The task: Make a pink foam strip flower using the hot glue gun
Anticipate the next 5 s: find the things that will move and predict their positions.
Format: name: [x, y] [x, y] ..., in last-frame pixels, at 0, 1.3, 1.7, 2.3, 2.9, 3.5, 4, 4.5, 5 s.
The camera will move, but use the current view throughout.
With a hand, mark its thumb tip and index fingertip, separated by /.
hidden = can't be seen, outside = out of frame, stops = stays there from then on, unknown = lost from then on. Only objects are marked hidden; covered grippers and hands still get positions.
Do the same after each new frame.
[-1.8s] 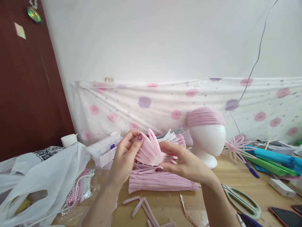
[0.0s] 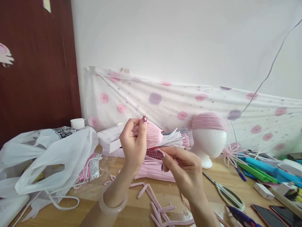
pink foam strip flower piece: [153, 136] [178, 173] [184, 187] [177, 180] [182, 189] [185, 192] [188, 192] [188, 193] [188, 195]
blue hot glue gun: [242, 218] [242, 218] outside outside stops
left hand: [144, 118]/[144, 130] [182, 146]/[175, 158] [194, 160]/[184, 171] [188, 148]/[174, 160] [188, 154]/[180, 168] [190, 159]/[183, 170] [191, 162]/[185, 173] [192, 165]/[185, 174] [192, 165]/[185, 174]
right hand: [160, 153]/[156, 157] outside outside unknown

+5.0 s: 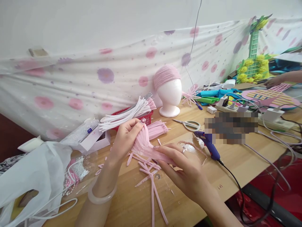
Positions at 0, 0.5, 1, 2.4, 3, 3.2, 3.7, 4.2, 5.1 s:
pink foam strip flower piece: [143, 144] [143, 147] [144, 147] [147, 143] [139, 140] [139, 147] [142, 154] [136, 147] [139, 148]
left hand: [144, 121]/[140, 131] [146, 122]/[142, 132] [147, 123]/[143, 133] [145, 118]/[141, 130] [136, 114]/[134, 128] [140, 117]/[136, 132] [146, 120]/[142, 135] [137, 117]/[133, 131] [142, 120]/[138, 132]
right hand: [160, 158]/[153, 149] [157, 162]/[153, 153] [158, 163]/[154, 154] [178, 161]/[173, 154] [223, 141]/[232, 143] [201, 148]/[198, 146] [156, 159]/[157, 160] [174, 143]/[175, 121] [182, 135]/[174, 132]

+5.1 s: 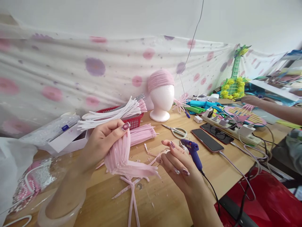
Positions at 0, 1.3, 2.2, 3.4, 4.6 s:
pink foam strip flower piece: [120, 158] [129, 160] [126, 166] [124, 161] [120, 159]
blue hot glue gun: [192, 149] [193, 169] [186, 170] [184, 180] [181, 177]
left hand: [129, 125]/[122, 138] [137, 132]/[131, 144] [138, 135]/[134, 147] [133, 130]/[127, 141] [127, 127]/[123, 139]
right hand: [170, 146]/[162, 140] [191, 171]/[172, 187] [181, 172]/[172, 188] [179, 184]/[172, 194] [175, 181]/[170, 192]

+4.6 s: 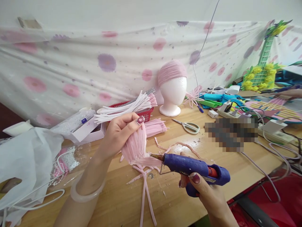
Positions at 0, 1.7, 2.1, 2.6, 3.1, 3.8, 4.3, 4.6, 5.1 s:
pink foam strip flower piece: [136, 148] [107, 129] [102, 131] [78, 127] [96, 130] [116, 132] [120, 128] [123, 131] [124, 132]
blue hot glue gun: [194, 170] [206, 143] stops
long folded pink foam strip: [146, 195] [146, 195] [148, 203] [159, 142] [150, 140] [155, 113] [146, 114] [139, 122] [137, 121]
left hand: [141, 119]/[138, 131] [105, 104]/[104, 117] [101, 104]/[97, 119] [78, 100]/[75, 113] [97, 102]/[96, 114] [120, 106]/[115, 120] [119, 107]/[119, 117] [124, 108]/[123, 118] [125, 110]/[124, 119]

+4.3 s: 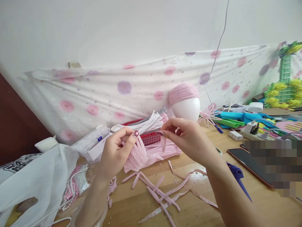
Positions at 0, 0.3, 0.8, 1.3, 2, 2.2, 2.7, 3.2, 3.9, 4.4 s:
pink foam strip flower piece: [137, 154] [139, 158] [140, 159] [140, 160] [142, 163] [143, 161] [142, 159] [144, 159] [145, 158] [129, 149]
long folded pink foam strip: [164, 143] [158, 152] [159, 152] [163, 151] [165, 152] [160, 153] [153, 155] [151, 154] [150, 153] hidden
left hand: [137, 132]/[136, 142] [141, 134]/[139, 143] [142, 135]/[140, 144] [142, 134]/[139, 144] [145, 138]/[141, 147] [145, 138]/[143, 145] [143, 136]/[143, 144] [144, 136]/[144, 144] [145, 135]/[142, 145] [125, 124]/[124, 133]
right hand: [161, 131]/[163, 136] [155, 137]/[157, 140] [151, 139]/[155, 140] [155, 135]/[160, 136] [154, 133]/[160, 137] [151, 137]/[155, 138] [147, 139]/[151, 138] [146, 138]/[151, 138] [146, 134]/[149, 139] [147, 152]/[147, 148]

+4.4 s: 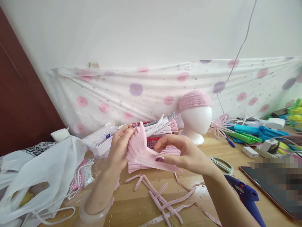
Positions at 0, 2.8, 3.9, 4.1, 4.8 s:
pink foam strip flower piece: [139, 150] [136, 149] [156, 149] [156, 151] [152, 148]
left hand: [137, 125]/[135, 134] [128, 119]/[133, 128] [160, 143]/[156, 143] [160, 141]/[153, 149] [153, 139]/[153, 139]
right hand: [157, 156]/[157, 152] [159, 152]/[168, 157] [165, 132]/[177, 144] [165, 132]/[174, 144] [160, 131]/[169, 143]

